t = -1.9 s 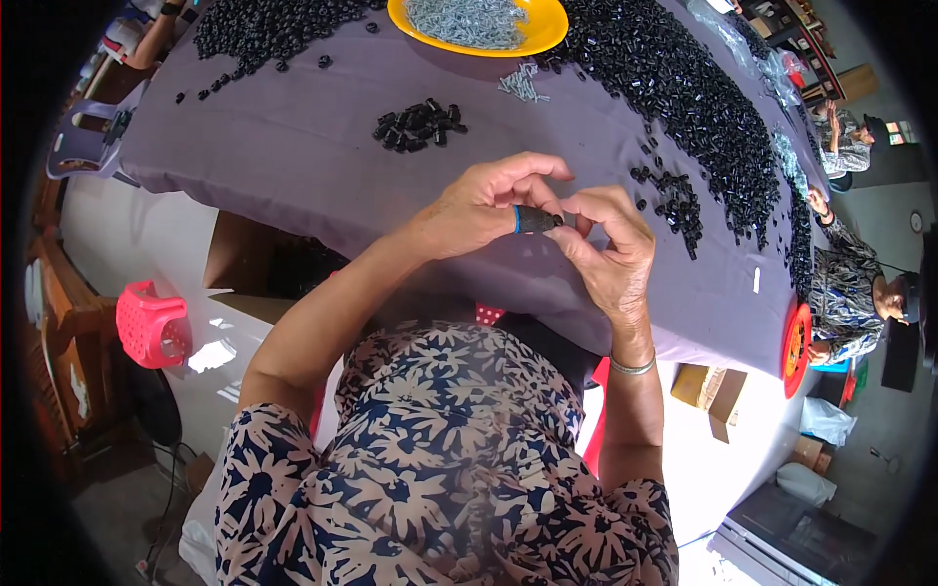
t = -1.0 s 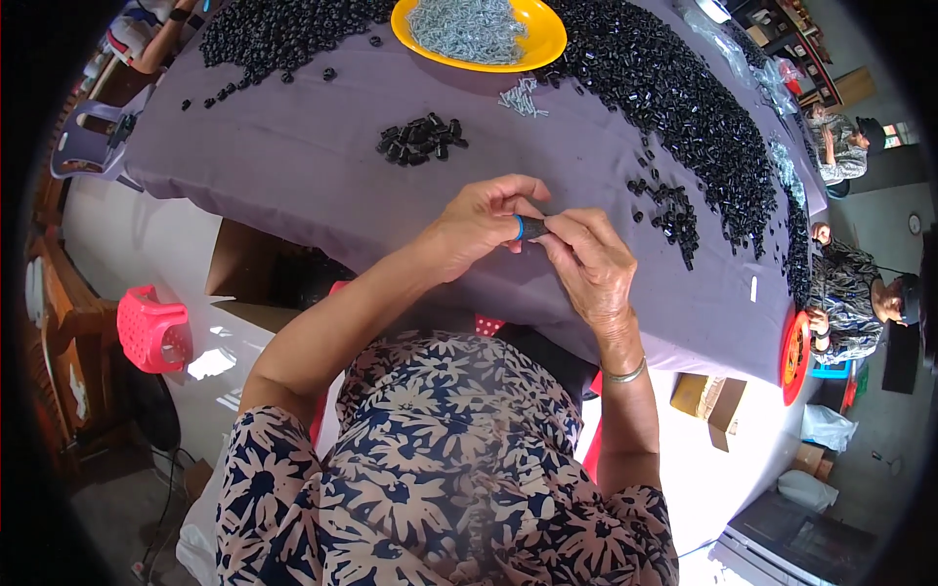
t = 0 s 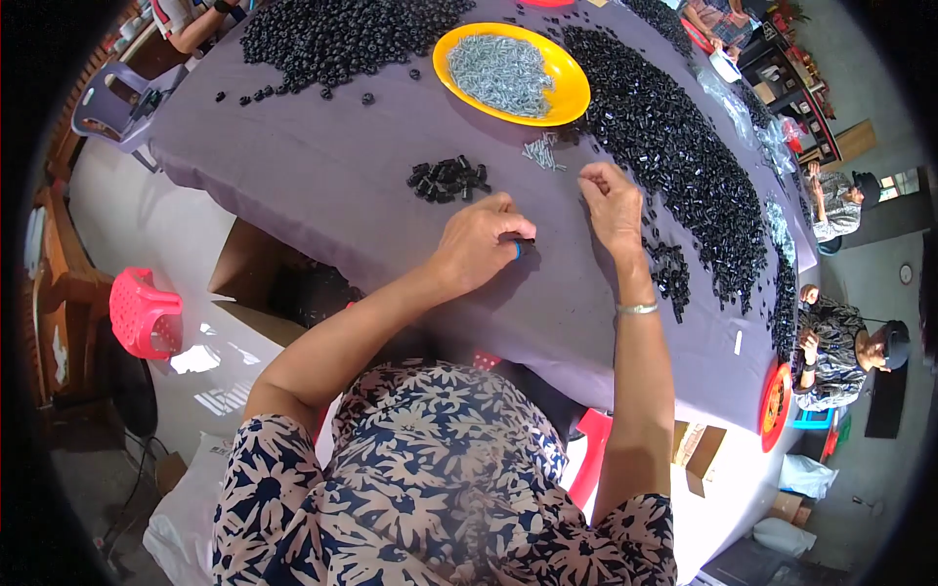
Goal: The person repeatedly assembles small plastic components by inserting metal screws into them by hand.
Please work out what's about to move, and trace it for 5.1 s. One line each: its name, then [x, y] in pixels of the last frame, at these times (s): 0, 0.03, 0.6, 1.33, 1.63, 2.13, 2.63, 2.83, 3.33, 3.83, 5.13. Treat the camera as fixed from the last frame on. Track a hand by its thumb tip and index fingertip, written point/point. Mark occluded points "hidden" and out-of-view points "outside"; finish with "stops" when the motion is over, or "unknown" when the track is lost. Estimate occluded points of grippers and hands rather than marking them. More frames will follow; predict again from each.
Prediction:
small black plastic component: [529, 242] [528, 242] [528, 241] [527, 243] [526, 237] [512, 234] [513, 235] [518, 237] [528, 243] stops
small silver metal screw: hidden hidden [575, 182] [534, 241] [529, 239] [520, 236] [519, 234] [525, 237] [534, 243] [537, 245] hidden
small black plastic cap: hidden hidden hidden hidden hidden hidden hidden hidden [636, 269] [567, 252] [534, 243]
right hand: [576, 186]/[579, 183] [575, 180]/[579, 176] [569, 185]/[571, 183] [543, 235]/[540, 230] [542, 239]/[536, 236] [537, 235]/[535, 233] [534, 237]/[534, 230] [615, 256]/[617, 249] [643, 273]/[638, 263] [575, 254]/[571, 245] [549, 244]/[544, 235]

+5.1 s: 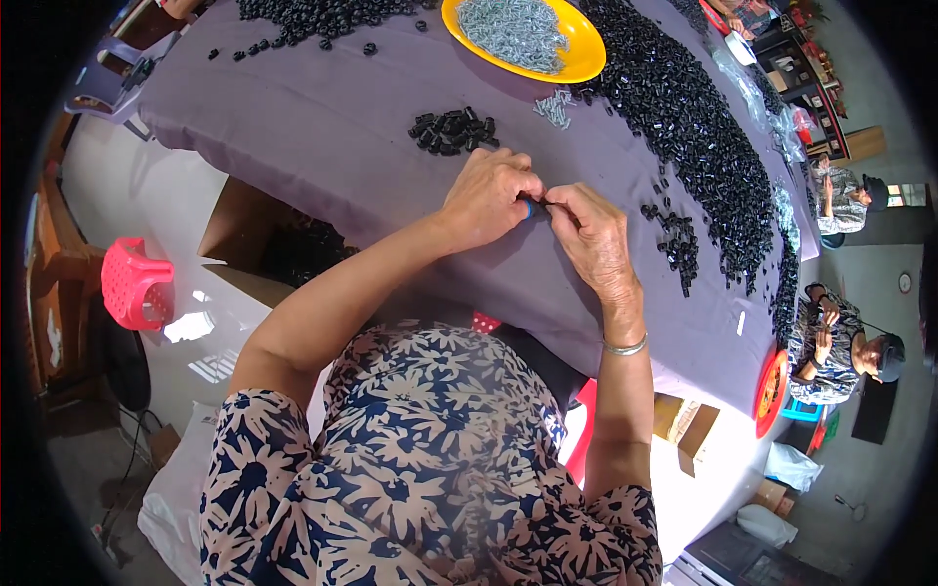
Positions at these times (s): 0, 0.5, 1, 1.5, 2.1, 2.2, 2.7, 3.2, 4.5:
left hand: [519, 204]/[532, 202] [515, 203]/[527, 202] [515, 199]/[535, 176] [525, 197]/[533, 196] [514, 201]/[531, 196] [514, 205]/[527, 198] [465, 151]/[480, 132] [523, 215]/[552, 194] [533, 213]/[555, 178]
right hand: [560, 204]/[555, 195] [553, 204]/[547, 196] [549, 213]/[538, 194] [540, 214]/[540, 198] [537, 215]/[541, 198] [539, 219]/[545, 200] [666, 226]/[665, 222] [650, 205]/[652, 205] [559, 197]/[560, 191]

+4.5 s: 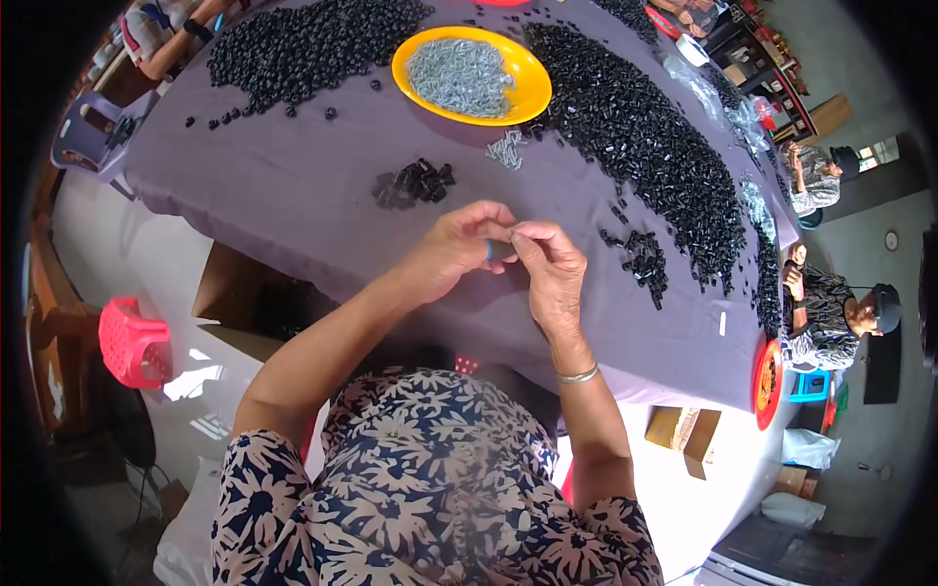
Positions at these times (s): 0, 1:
small black plastic component: [511, 243] [493, 208]
left hand: [494, 254]/[511, 219] [490, 214]/[496, 203]
right hand: [516, 236]/[516, 231] [525, 175]/[533, 167]

